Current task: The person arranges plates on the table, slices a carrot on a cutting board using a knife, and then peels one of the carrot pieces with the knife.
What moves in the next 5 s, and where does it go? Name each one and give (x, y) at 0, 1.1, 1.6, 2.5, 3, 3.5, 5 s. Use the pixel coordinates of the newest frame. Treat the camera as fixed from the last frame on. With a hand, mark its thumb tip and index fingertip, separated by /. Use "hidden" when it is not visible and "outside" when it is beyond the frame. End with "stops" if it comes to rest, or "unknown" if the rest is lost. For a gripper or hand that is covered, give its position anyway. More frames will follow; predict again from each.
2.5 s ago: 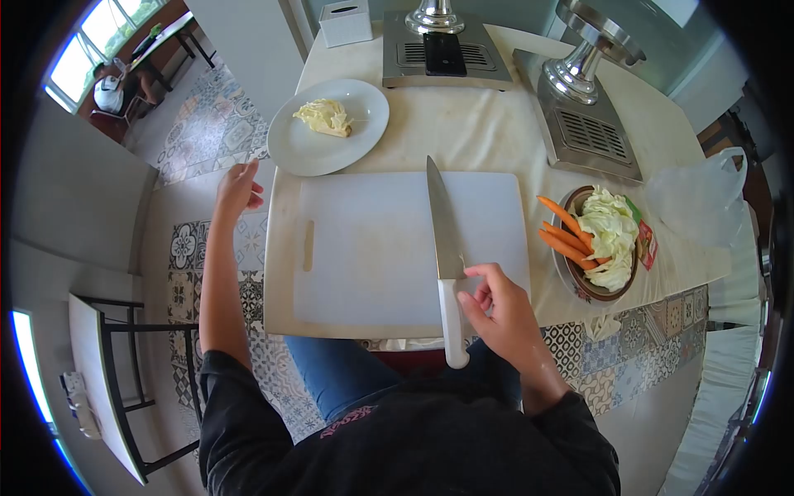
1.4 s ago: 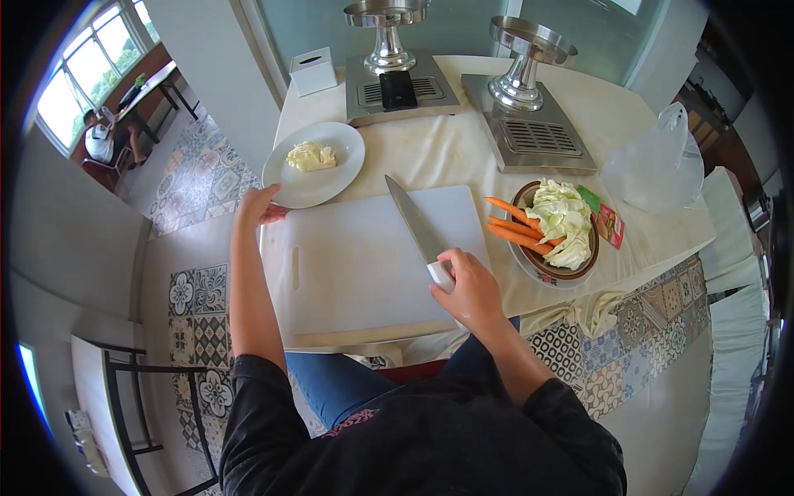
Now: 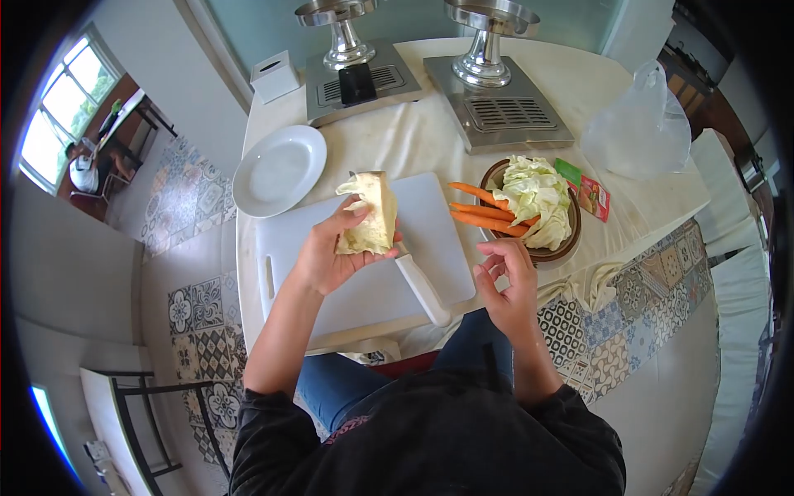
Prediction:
cabbage wedge: (368, 213) (494, 149) (543, 169) (591, 190) (573, 206) (574, 153) (469, 135)
brown bowl of cabbage and carrots: (530, 212) (530, 212) (530, 212) (530, 212) (531, 211) (528, 180) (441, 191)
long carrot: (478, 193) (478, 193) (478, 193) (478, 193) (468, 192) (446, 179) (390, 247)
red seasoning packet: (594, 198) (594, 198) (594, 198) (594, 198) (594, 198) (594, 198) (578, 205)
left hand: (360, 208)/(379, 196) (509, 146)/(493, 132) (552, 198)/(556, 144) (474, 187)/(468, 177) (490, 188)/(495, 185) (479, 163)/(483, 134) (406, 235)/(397, 189)
right hand: (478, 270)/(482, 247) (556, 204)/(559, 188) (571, 192)/(578, 155) (587, 198)/(611, 183) (584, 218)/(594, 197) (601, 168)/(599, 141) (573, 196)/(588, 168)

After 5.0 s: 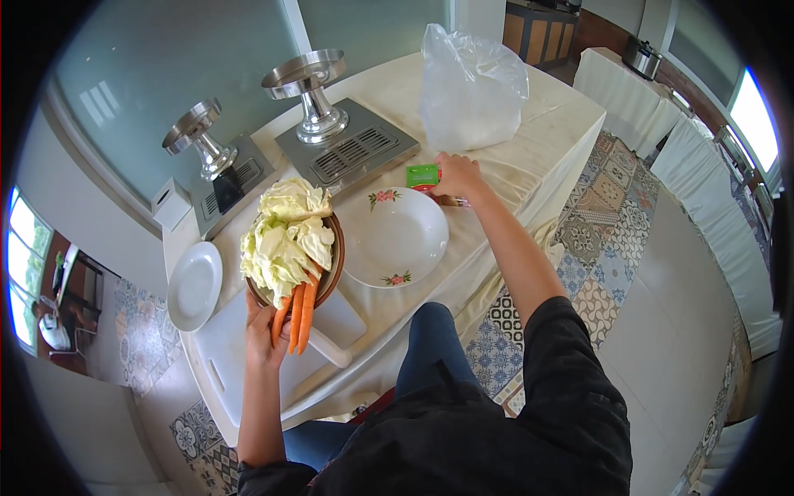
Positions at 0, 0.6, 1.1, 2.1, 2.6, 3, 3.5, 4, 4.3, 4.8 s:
cabbage wedge: (295, 201) (293, 201) (343, 188) (402, 166) (431, 157) stops
brown bowl of cabbage and carrots: (294, 257) (294, 257) (335, 237) (397, 208) (422, 201) stops
white deep plate with pink flowers: (392, 237) (393, 238) (456, 215) (463, 205) (322, 277) (334, 265) (270, 231) stops
long carrot: (280, 317) (283, 311) (322, 284) (379, 264) (413, 251) (413, 251) (413, 251) (413, 251) (413, 251) (449, 213)
green seasoning packet: (423, 177) (468, 153) stops
red seasoning packet: (449, 198) (498, 173) stops
left hand: (276, 305)/(259, 272) (277, 303)/(262, 275) (317, 277)/(300, 255) (419, 222)/(412, 216) (260, 309)/(261, 302) (221, 373)/(210, 371) (229, 414)/(219, 408) (216, 403)/(211, 398) (220, 387)/(215, 380) (209, 404)/(205, 398)
right hand: (435, 194)/(440, 161) (425, 219)/(429, 226) (493, 206)/(486, 200) (524, 208)/(511, 190) (369, 270)/(363, 260) (368, 274)/(369, 266) (287, 234)/(292, 230) (380, 219)/(381, 198) (440, 256)/(431, 243) (449, 212)/(443, 202)

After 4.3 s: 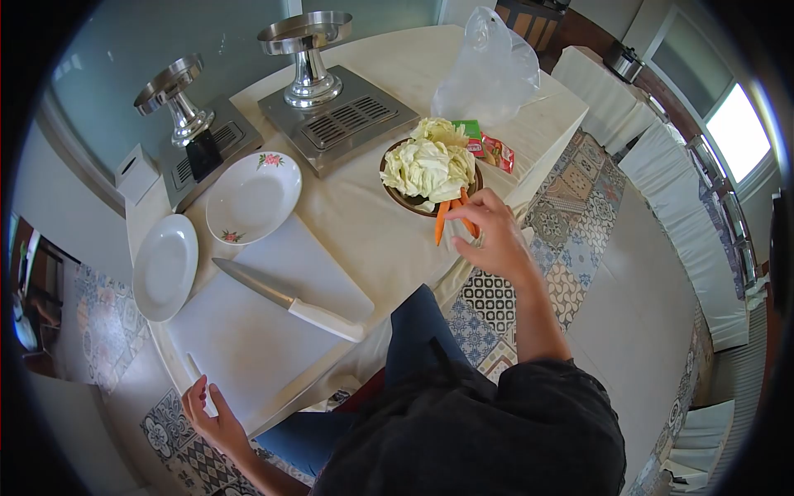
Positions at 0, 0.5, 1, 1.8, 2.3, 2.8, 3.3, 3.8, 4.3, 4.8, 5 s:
large knife with white handle: (285, 300) (285, 300) (285, 300) (285, 300) (277, 284) (287, 298) (284, 292) stops
long carrot: (442, 219) (483, 185) (507, 133) (226, 332) (216, 324) (202, 329) (202, 322) (216, 323) stops
chair with red seat: (362, 394) (362, 394) (362, 394) (362, 394) (362, 394) (362, 394) (362, 394) (362, 394) (382, 426) (347, 410) (333, 402)
left hand: (208, 388)/(201, 379) (197, 410)/(191, 403) (199, 413)/(194, 406) (240, 377)/(216, 360) (231, 371)/(206, 356) (224, 380)/(195, 361) (223, 372)/(194, 347) (231, 370)/(207, 344) (232, 365)/(210, 341) (234, 365)/(206, 341) (235, 365)/(205, 346)
right hand: (463, 230)/(455, 215) (478, 185)/(473, 174) (533, 98)/(523, 92) (260, 305)/(259, 270) (283, 311)/(270, 276) (293, 312)/(271, 282) (292, 312)/(276, 289) (322, 418)/(318, 413) (336, 379)/(332, 371) (334, 379)/(326, 372) (337, 390)/(324, 383)

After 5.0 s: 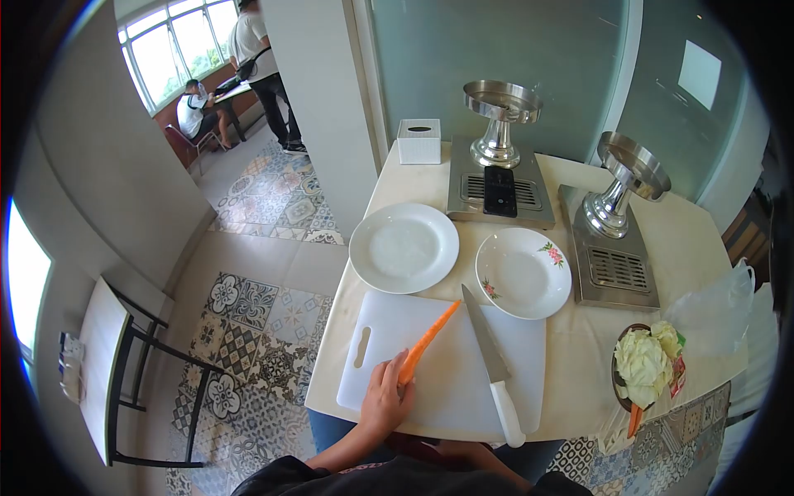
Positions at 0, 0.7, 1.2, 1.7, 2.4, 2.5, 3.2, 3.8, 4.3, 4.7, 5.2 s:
large knife with white handle: (494, 366) (494, 366) hidden hidden (494, 363) (494, 360) (511, 384) (487, 404) (457, 398) stops
long carrot: (427, 339) (425, 345) (425, 345) (425, 345) (425, 345) (425, 345) (442, 374) (437, 372) (439, 370) stops
left hand: (410, 382)/(404, 350) (344, 441)/(327, 394) unknown
right hand: (431, 444)/(425, 430) (518, 437)/(513, 432) (514, 431)/(513, 423) (519, 423)/(517, 416) (493, 397)/(516, 377) (492, 395)/(516, 375) (511, 427)/(529, 395) (489, 435)/(496, 407) (460, 439)/(468, 401) stops

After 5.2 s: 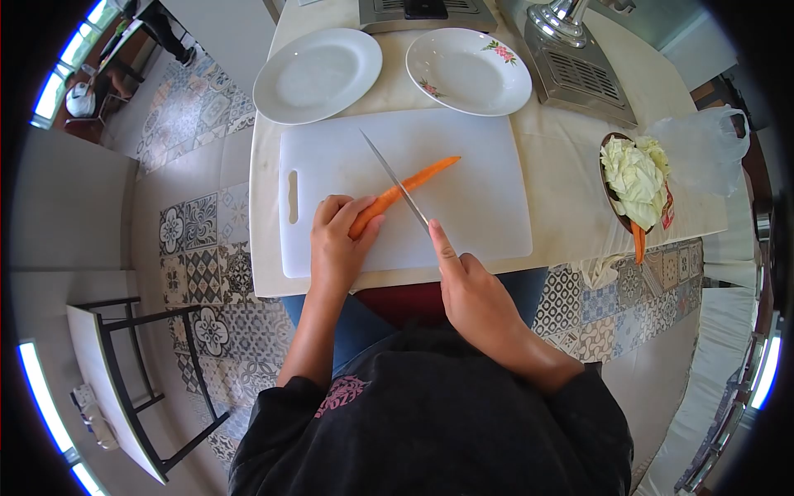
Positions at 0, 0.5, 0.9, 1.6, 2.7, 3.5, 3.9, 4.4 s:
large knife with white handle: (423, 222) (421, 223) (415, 215) (438, 240) (421, 183) (374, 304) (373, 295) (373, 295)
long carrot: (397, 193) (398, 194) (398, 194) (367, 211) (401, 266) (374, 226) (369, 226) (367, 230)
left hand: (377, 218)/(369, 199) (375, 218)/(371, 197) (374, 218)/(371, 196) (347, 240)/(336, 214) (385, 243)/(422, 252) (352, 217)/(392, 214) (349, 220)/(385, 213) (343, 229)/(377, 221)
right hand: (448, 281)/(439, 224) (442, 284)/(436, 223) (435, 274)/(427, 214) (454, 285)/(455, 234) (422, 222)/(424, 203) (406, 324)/(399, 265) (403, 316)/(393, 260) (399, 317)/(391, 266)

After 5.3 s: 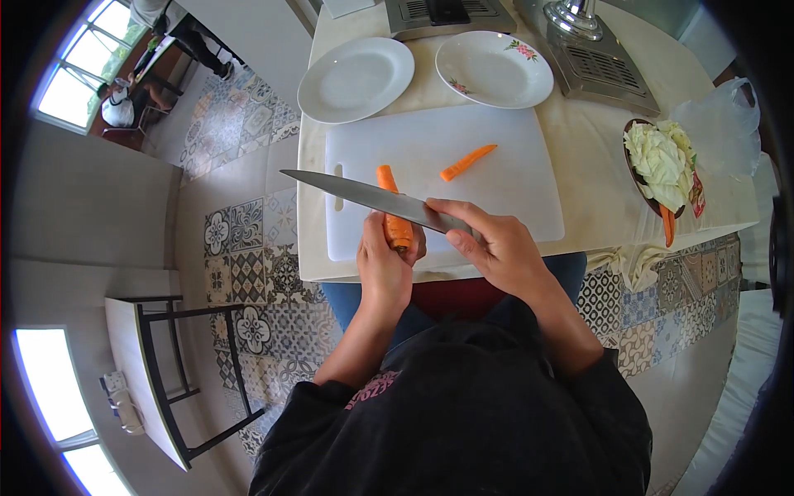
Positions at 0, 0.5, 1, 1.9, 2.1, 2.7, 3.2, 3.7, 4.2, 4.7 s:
large knife with white handle: (416, 212) (380, 198) (383, 197) (370, 262) (369, 259) (364, 238) (367, 245) (370, 246) (369, 257) (368, 253)
long carrot: (393, 211) (349, 221) (358, 221) (371, 204) (370, 205) (377, 205) stops
left hand: (375, 207)/(401, 221) (334, 219)/(358, 211) (342, 213)/(370, 208) (352, 204)/(382, 194) (351, 207)/(380, 196) (354, 209)/(381, 200) (359, 213)/(379, 195) (359, 207)/(388, 197) stops
right hand: (447, 237)/(436, 203) (401, 212)/(408, 195) (409, 220)/(403, 183) (399, 279)/(379, 223) (397, 277)/(377, 224) (401, 264)/(382, 223) (407, 264)/(389, 215) (413, 269)/(390, 217) (415, 276)/(389, 218) (418, 270)/(391, 222)

